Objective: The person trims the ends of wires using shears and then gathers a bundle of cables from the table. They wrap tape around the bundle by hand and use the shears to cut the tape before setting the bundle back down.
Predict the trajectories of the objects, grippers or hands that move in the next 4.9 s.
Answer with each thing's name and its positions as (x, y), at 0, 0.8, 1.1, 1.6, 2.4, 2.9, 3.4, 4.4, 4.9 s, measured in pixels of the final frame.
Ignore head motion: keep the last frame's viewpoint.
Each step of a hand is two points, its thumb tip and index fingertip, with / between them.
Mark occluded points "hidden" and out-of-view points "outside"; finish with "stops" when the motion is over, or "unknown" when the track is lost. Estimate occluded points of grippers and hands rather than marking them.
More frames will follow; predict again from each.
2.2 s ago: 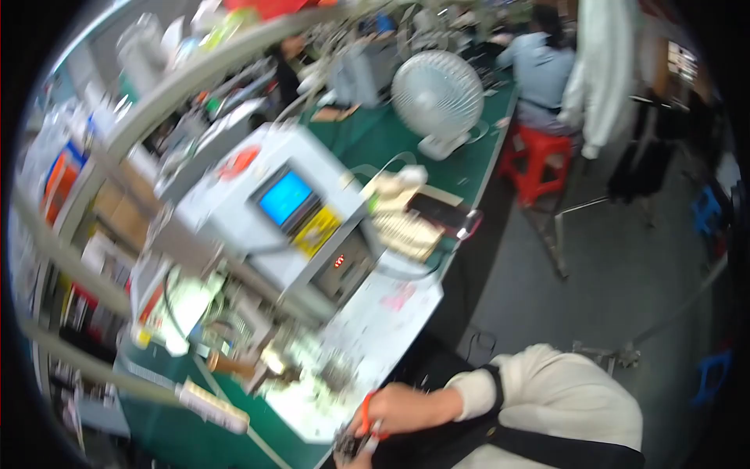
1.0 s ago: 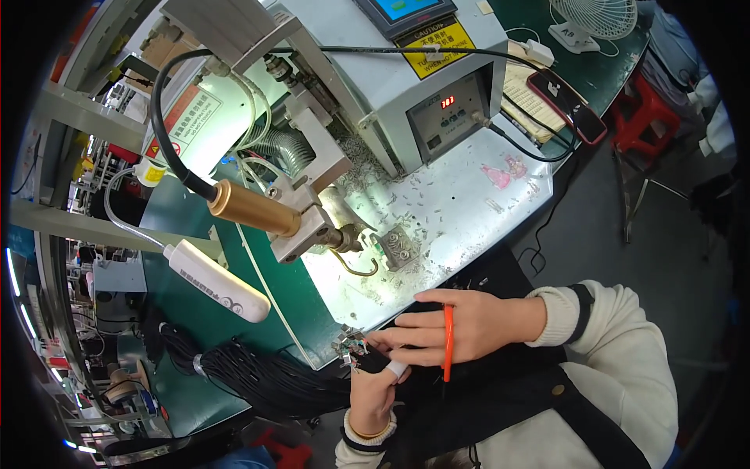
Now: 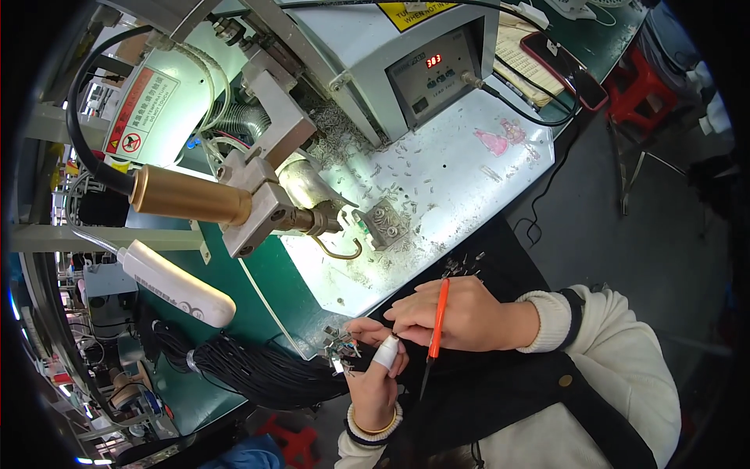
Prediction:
orange-handled shears: (436, 334) (448, 337) (428, 334) (419, 324) (372, 215) (373, 218) (407, 250) (415, 293) (428, 337)
bundle of black cables with metal connectors: (345, 348) (339, 346) (332, 353) (322, 328) (354, 294) (353, 297) (319, 312) (351, 353) (352, 342)
left hand: (390, 343)/(377, 325) (391, 343)/(385, 334) (387, 344)/(378, 337) (373, 323)/(365, 319) (348, 249)/(347, 247) (348, 256)/(345, 248) (358, 299)/(363, 290) (390, 328)/(379, 322) (389, 325)/(381, 320)
right hand: (409, 333)/(405, 322) (405, 339)/(407, 321) (411, 352)/(429, 328) (411, 337)/(428, 334) (373, 232)/(371, 231) (374, 236)/(374, 235) (399, 266)/(391, 248) (400, 319)/(404, 323) (418, 316)/(378, 312)

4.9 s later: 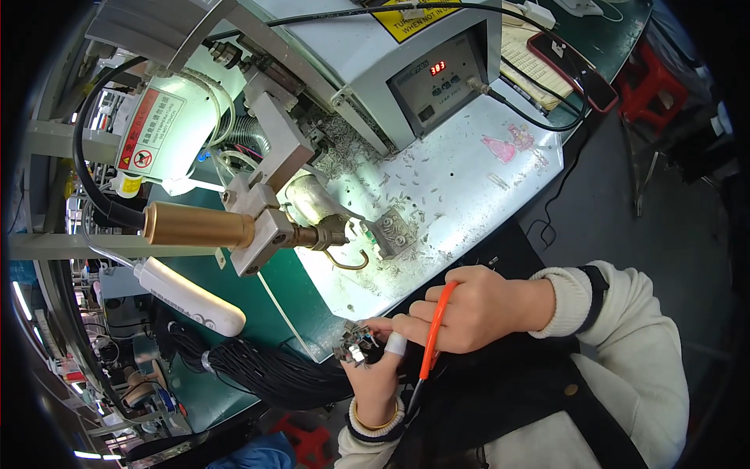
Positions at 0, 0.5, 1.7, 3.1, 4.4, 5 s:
orange-handled shears: (432, 344) (430, 340) (432, 288) (407, 233) (429, 292) (444, 299)
bundle of black cables with metal connectors: (361, 346) (381, 366) (332, 293) (328, 303) (375, 341) (370, 340)
left hand: (398, 330)/(390, 325) (400, 332)/(389, 324) (362, 288)/(361, 280) (358, 291)/(361, 280) (408, 320)/(409, 310) (404, 322)/(400, 317)
right hand: (424, 322)/(385, 318) (424, 325)/(410, 314) (415, 296)/(422, 294) (395, 253)/(394, 236) (414, 311)/(417, 297) (425, 306)/(422, 296)

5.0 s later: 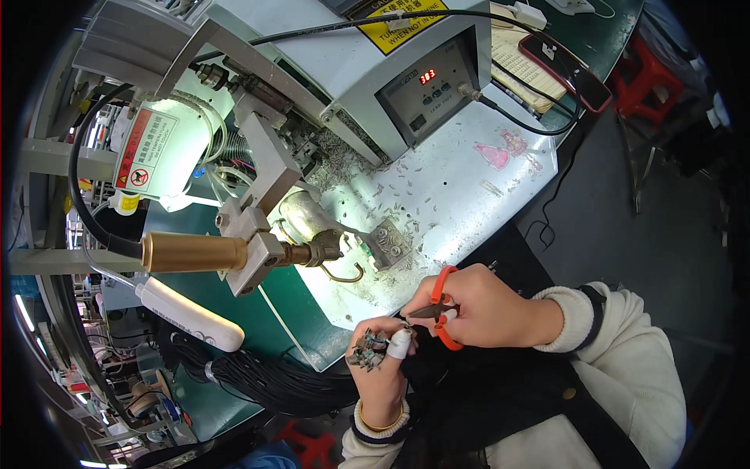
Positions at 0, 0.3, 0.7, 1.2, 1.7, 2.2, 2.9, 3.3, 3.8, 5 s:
orange-handled shears: (441, 308) (436, 301) (434, 298) (437, 344) (437, 327) (438, 345) (431, 333) (435, 307) (378, 230) (402, 334)
bundle of black cables with metal connectors: (369, 349) (367, 356) (376, 362) (361, 346) (367, 349) (381, 367) (358, 353) (341, 309) (364, 311) (378, 351)
left hand: (402, 331)/(399, 326) (399, 334)/(389, 327) (403, 330)/(391, 324) (401, 338)/(392, 332) (403, 334)/(393, 325) (403, 336)/(390, 325) (398, 340)/(385, 330) (367, 307)/(366, 300) (350, 269)/(351, 262) (407, 333)/(405, 324)
right hand: (422, 315)/(419, 305) (417, 321)/(418, 324) (406, 317)/(427, 340) (430, 328)/(405, 319) (426, 332)/(414, 320) (423, 328)/(418, 324) (424, 354)/(452, 330) (424, 318)/(442, 316) (378, 247)/(385, 249) (400, 325)/(400, 306)

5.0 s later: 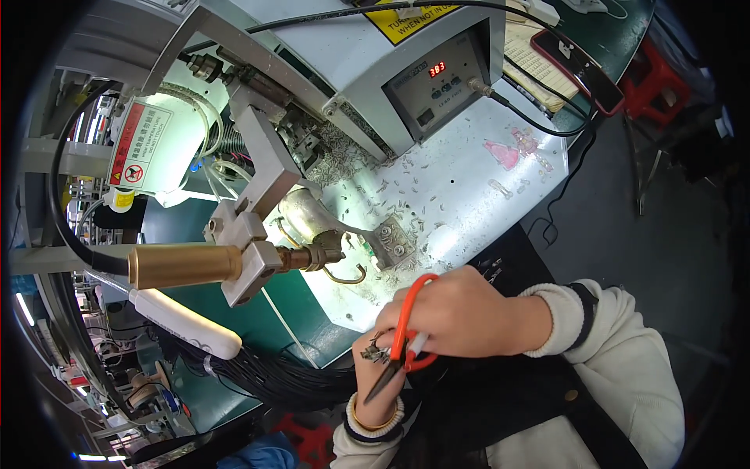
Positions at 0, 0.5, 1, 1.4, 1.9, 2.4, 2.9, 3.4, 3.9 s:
orange-handled shears: (402, 338) (419, 306) (424, 301) (431, 349) (438, 325) (423, 333) (382, 230) (379, 242) (414, 285)
bundle of black cables with metal connectors: (376, 352) (371, 346) (358, 358) (353, 346) (354, 356) (344, 338) (362, 308) (364, 312) (335, 329)
left hand: (406, 335)/(405, 325) (408, 333)/(394, 324) (397, 340)/(379, 332) (394, 345)/(387, 335) (391, 342)/(381, 332) (379, 328)/(373, 320) (354, 267)/(352, 260) (350, 274)/(347, 264) (367, 329)/(368, 314)
right hand: (399, 328)/(400, 309) (413, 317)/(418, 310) (401, 333)/(416, 339) (421, 333)/(410, 325) (416, 346)/(424, 328) (416, 346)/(444, 341) (378, 249)/(386, 247) (381, 258)/(383, 240) (400, 296)/(403, 296)

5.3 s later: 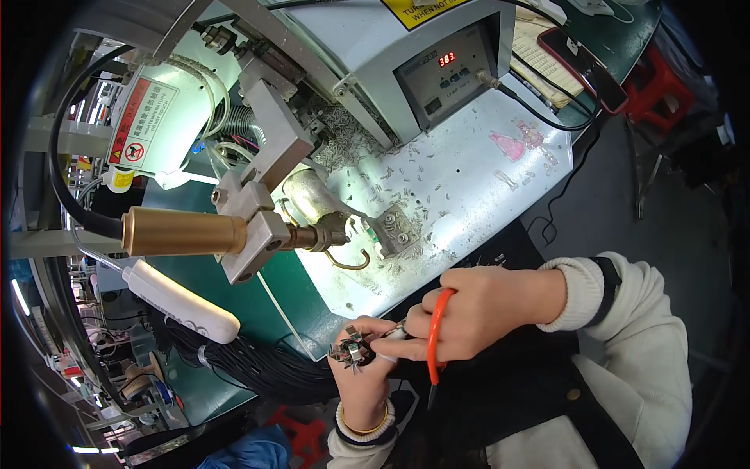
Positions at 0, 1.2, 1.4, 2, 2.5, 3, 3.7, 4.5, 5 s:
orange-handled shears: (434, 346) (421, 326) (426, 302) (382, 224) (388, 232) (435, 280) (425, 365) (434, 350) (459, 320)
bundle of black cables with metal connectors: (355, 349) (346, 348) (334, 298) (363, 306) (327, 277) (342, 328) (327, 386) (373, 357) (329, 361)
left hand: (391, 336)/(380, 327) (385, 329)/(372, 320) (363, 287)/(360, 282) (352, 257)/(352, 251) (357, 267)/(357, 258) (374, 322)/(376, 305) (346, 388)/(361, 373) (409, 360)/(416, 332) (359, 351)/(373, 337)
right hand: (426, 329)/(392, 330) (412, 341)/(439, 325) (410, 317)/(431, 313) (385, 240)/(389, 235) (381, 245)/(385, 240) (411, 288)/(415, 284) (422, 385)/(400, 371) (418, 366)/(414, 353) (441, 339)/(431, 320)

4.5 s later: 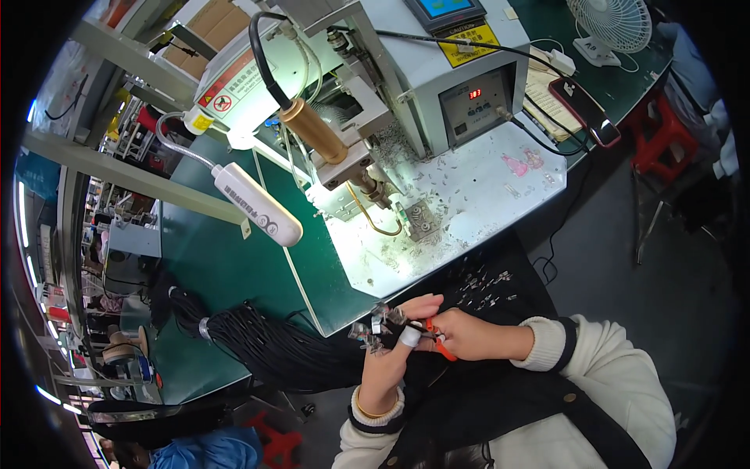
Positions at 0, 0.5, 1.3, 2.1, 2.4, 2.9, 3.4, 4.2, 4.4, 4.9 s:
orange-handled shears: (436, 338) (462, 306) (460, 265) (452, 296) (462, 300) (463, 278) (454, 274) (442, 301) (452, 278) (412, 209)
bundle of black cables with metal connectors: (381, 331) (346, 316) (406, 304) (395, 292) (382, 301) (392, 312) (389, 299) (374, 304) (367, 264) (382, 273)
left hand: (418, 326)/(426, 305) (375, 310)/(389, 299) (435, 290)/(428, 279) (421, 294)/(415, 288) (420, 299)/(410, 291) (420, 300)/(409, 294) (423, 299)/(418, 292) (410, 297)/(404, 288) (398, 270)/(394, 263) (383, 235)/(379, 231)
right hand: (419, 350)/(416, 340) (445, 322)/(437, 305) (436, 270)/(428, 263) (439, 296)/(433, 283) (448, 288)/(435, 277) (448, 278)/(445, 263) (434, 286)/(437, 289) (434, 312)/(470, 314) (437, 290)/(461, 297) (409, 221)/(414, 221)

